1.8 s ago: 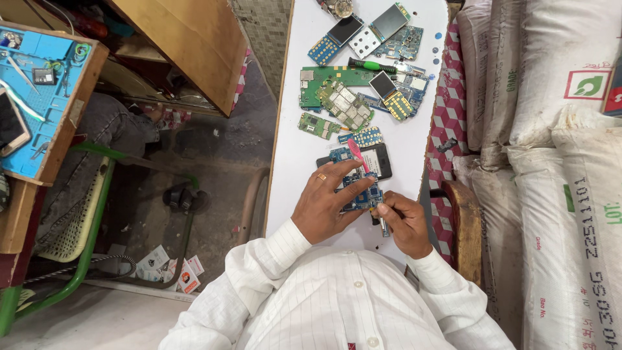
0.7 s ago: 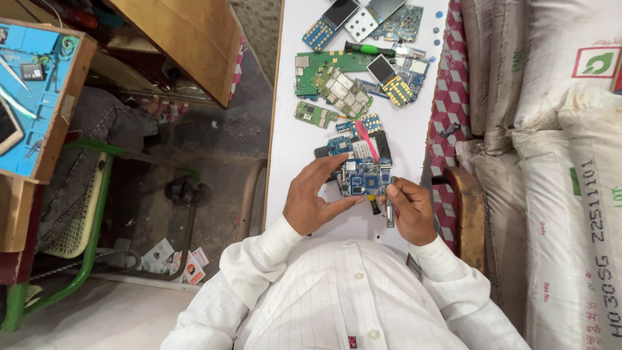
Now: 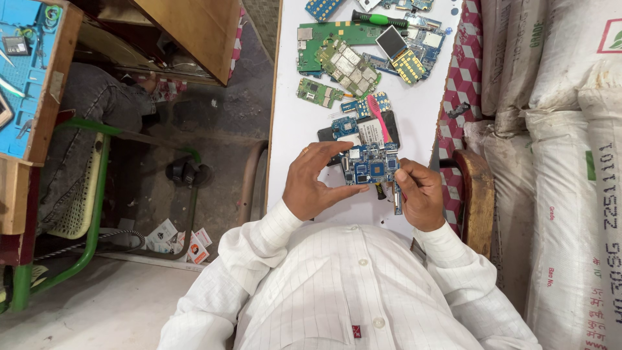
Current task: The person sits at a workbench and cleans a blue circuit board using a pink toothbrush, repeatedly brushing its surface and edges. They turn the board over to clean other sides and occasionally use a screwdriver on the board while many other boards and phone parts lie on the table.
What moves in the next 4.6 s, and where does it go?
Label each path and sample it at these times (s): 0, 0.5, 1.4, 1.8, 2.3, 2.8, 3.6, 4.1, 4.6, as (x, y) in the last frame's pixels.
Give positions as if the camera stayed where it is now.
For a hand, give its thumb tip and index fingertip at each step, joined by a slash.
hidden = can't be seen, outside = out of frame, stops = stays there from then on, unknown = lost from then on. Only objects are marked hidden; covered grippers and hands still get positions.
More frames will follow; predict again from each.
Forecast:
blue L-shaped circuit board: (373, 166) (377, 161) (380, 168) (377, 169) (376, 170) (377, 167) (373, 164) (364, 156) (367, 157)
left hand: (364, 191)/(349, 143) (356, 181)/(350, 137) (349, 167)/(351, 151) (344, 162)/(348, 153) (345, 163)/(347, 156) (344, 163)/(347, 152) (363, 189)/(350, 137) (359, 183)/(339, 138) (361, 185)/(342, 136)

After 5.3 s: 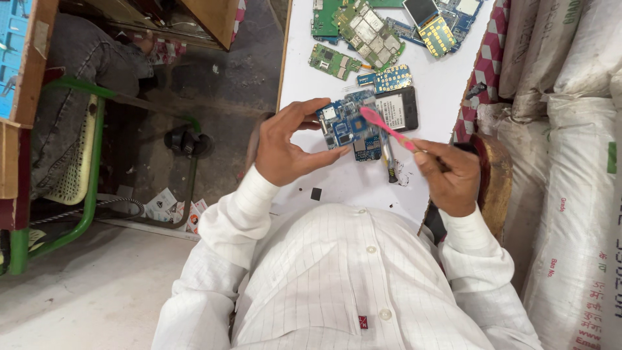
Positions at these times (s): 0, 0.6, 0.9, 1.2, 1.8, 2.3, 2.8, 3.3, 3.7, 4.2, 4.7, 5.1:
blue L-shaped circuit board: (351, 122) (339, 125) (354, 145) (341, 137) (336, 141) (326, 95) (366, 123) (366, 137) (364, 140) (365, 134) (360, 131) (344, 111)
pink toothbrush: (402, 140) (397, 146) (399, 141) (392, 154) (402, 148) (411, 140) (393, 147) (391, 158) (390, 158) (387, 162) (394, 140) (399, 134)
left hand: (343, 150)/(329, 99) (322, 121)/(329, 103) (332, 133)/(340, 119) (327, 126)/(338, 116) (321, 122)/(331, 113) (306, 101)/(305, 93) (346, 132)/(345, 123) (357, 163)/(341, 148) (358, 173)/(352, 104) (360, 168)/(349, 105) (356, 161)/(344, 104) (342, 147)/(319, 90)
right hand: (421, 153)/(419, 140) (419, 154)/(417, 149) (416, 149)/(416, 143) (413, 158)/(412, 152) (421, 154)/(421, 149) (426, 149)/(427, 144) (415, 154)/(417, 148) (409, 166)/(408, 159) (408, 168)/(405, 163) (406, 164)/(405, 161) (408, 155)/(408, 152) (416, 152)/(417, 149)

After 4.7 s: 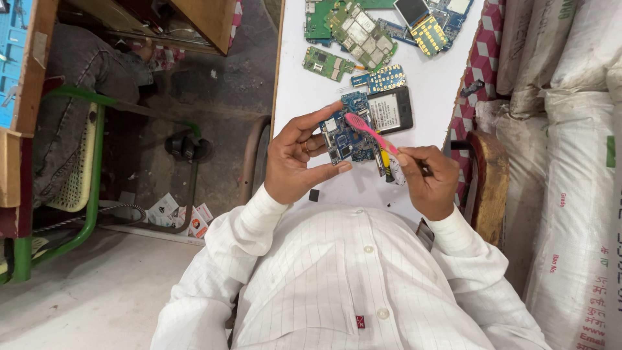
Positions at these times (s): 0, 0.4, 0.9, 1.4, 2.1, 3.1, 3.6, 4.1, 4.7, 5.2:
blue L-shaped circuit board: (349, 135) (332, 116) (333, 113) (399, 150) (415, 132) (331, 108) (362, 143) (308, 98) (318, 98) (356, 124)
pink toothbrush: (385, 143) (390, 137) (385, 142) (375, 120) (407, 104) (404, 129) (397, 132) (388, 139) (381, 154) (410, 126)
left hand: (346, 165)/(331, 109) (332, 152)/(306, 97) (336, 149)/(308, 98) (387, 190)/(401, 127) (433, 302)/(475, 326) (316, 114)/(321, 107) (349, 142)/(355, 131) (300, 104)/(305, 95) (310, 107)/(302, 77) (348, 139)/(345, 99)
right hand: (399, 158)/(400, 154) (408, 154)/(409, 151) (407, 156)/(409, 148) (420, 152)/(404, 145) (435, 137)/(434, 127) (424, 156)/(421, 137) (413, 158)/(411, 138) (410, 162)/(407, 144) (405, 167)/(398, 153) (424, 151)/(427, 136)

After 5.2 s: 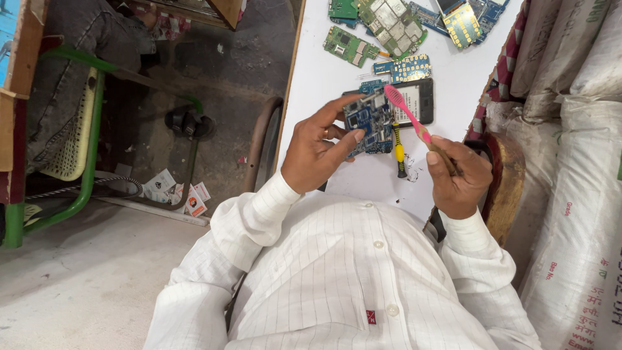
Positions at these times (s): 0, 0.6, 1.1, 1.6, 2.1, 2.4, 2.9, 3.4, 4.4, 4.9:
blue L-shaped circuit board: (369, 122) (359, 122) (361, 120) (370, 125) (362, 105) (362, 101) (353, 91) (354, 94) (397, 138) (410, 137)
pink toothbrush: (419, 127) (407, 140) (411, 131) (393, 140) (415, 130) (417, 125) (386, 144) (453, 99) (413, 107) (439, 97)
left hand: (360, 136)/(361, 98) (355, 135)/(363, 99) (355, 135)/(359, 97) (364, 145)/(361, 94) (348, 123)/(346, 78) (339, 108)/(346, 78) (328, 98)/(335, 71) (333, 104)/(328, 76) (363, 124)/(371, 105) (374, 137)/(378, 129)
right hand: (430, 153)/(435, 138) (421, 160)/(426, 148) (423, 152)/(426, 139) (407, 159)/(409, 145) (426, 149)/(430, 134) (429, 148)/(435, 134) (399, 162)/(401, 148) (441, 142)/(435, 131) (409, 163)/(416, 174) (433, 151)/(432, 161)

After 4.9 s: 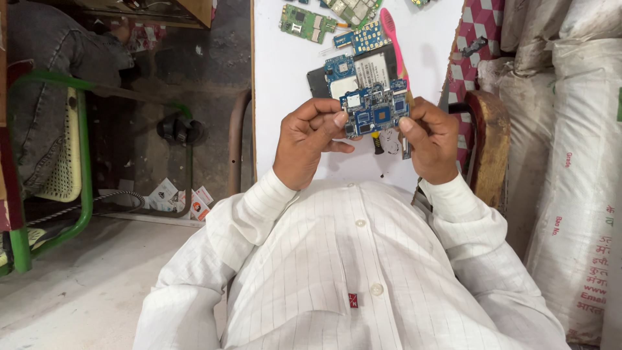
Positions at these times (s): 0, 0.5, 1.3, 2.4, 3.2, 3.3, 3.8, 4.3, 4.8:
blue L-shaped circuit board: (377, 111) (378, 109) (366, 116) (368, 106) (272, 46) (276, 48) (318, 81) (340, 94) (345, 103)
pink toothbrush: (401, 66) (400, 61) (375, 84) (392, 74) (391, 94) (387, 100) (387, 101) (374, 116) (395, 95)
left hand: (340, 116)/(345, 107) (346, 121)/(345, 110) (368, 121)/(373, 107) (369, 136)/(340, 72) (291, 73)/(234, 36) (293, 75)/(236, 37) (331, 106)/(288, 59) (346, 121)/(313, 68) (350, 127)/(323, 77)
right hand: (402, 121)/(405, 131) (405, 118)/(406, 129) (379, 138)/(383, 141) (401, 115)/(398, 128) (401, 126)/(404, 92) (398, 128)/(397, 97) (396, 126)/(395, 99) (385, 136)/(381, 112) (402, 123)/(401, 100)

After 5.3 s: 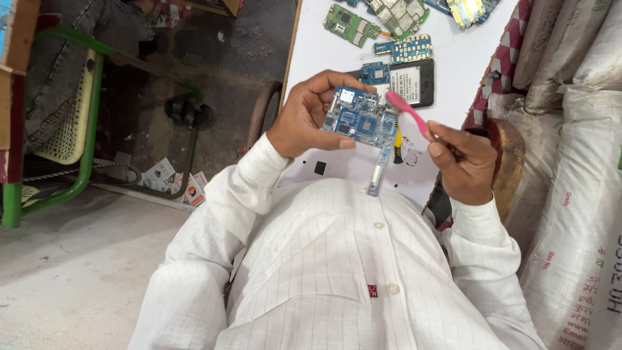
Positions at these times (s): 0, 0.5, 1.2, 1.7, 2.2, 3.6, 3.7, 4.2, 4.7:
blue L-shaped circuit board: (363, 121) (348, 109) (351, 137) (348, 132) (348, 137) (359, 77) (362, 70) (362, 65) (350, 65)
pink toothbrush: (425, 129) (394, 129) (394, 150) (389, 157) (411, 138) (385, 139) (389, 134) (386, 126) (357, 139)
left hand: (352, 144)/(361, 86) (328, 101)/(364, 87) (326, 108)/(372, 125) (330, 101)/(369, 120) (336, 106)/(375, 132) (304, 63)/(373, 49) (296, 60)/(375, 47) (277, 49)/(368, 29) (259, 59)/(351, 30)
right hand: (430, 145)/(433, 125) (402, 148)/(405, 126) (409, 163)/(409, 142) (405, 170)/(401, 152) (419, 155)/(421, 134) (391, 155)/(395, 132) (395, 152)/(399, 129) (389, 151)/(392, 129) (375, 155)/(377, 133)

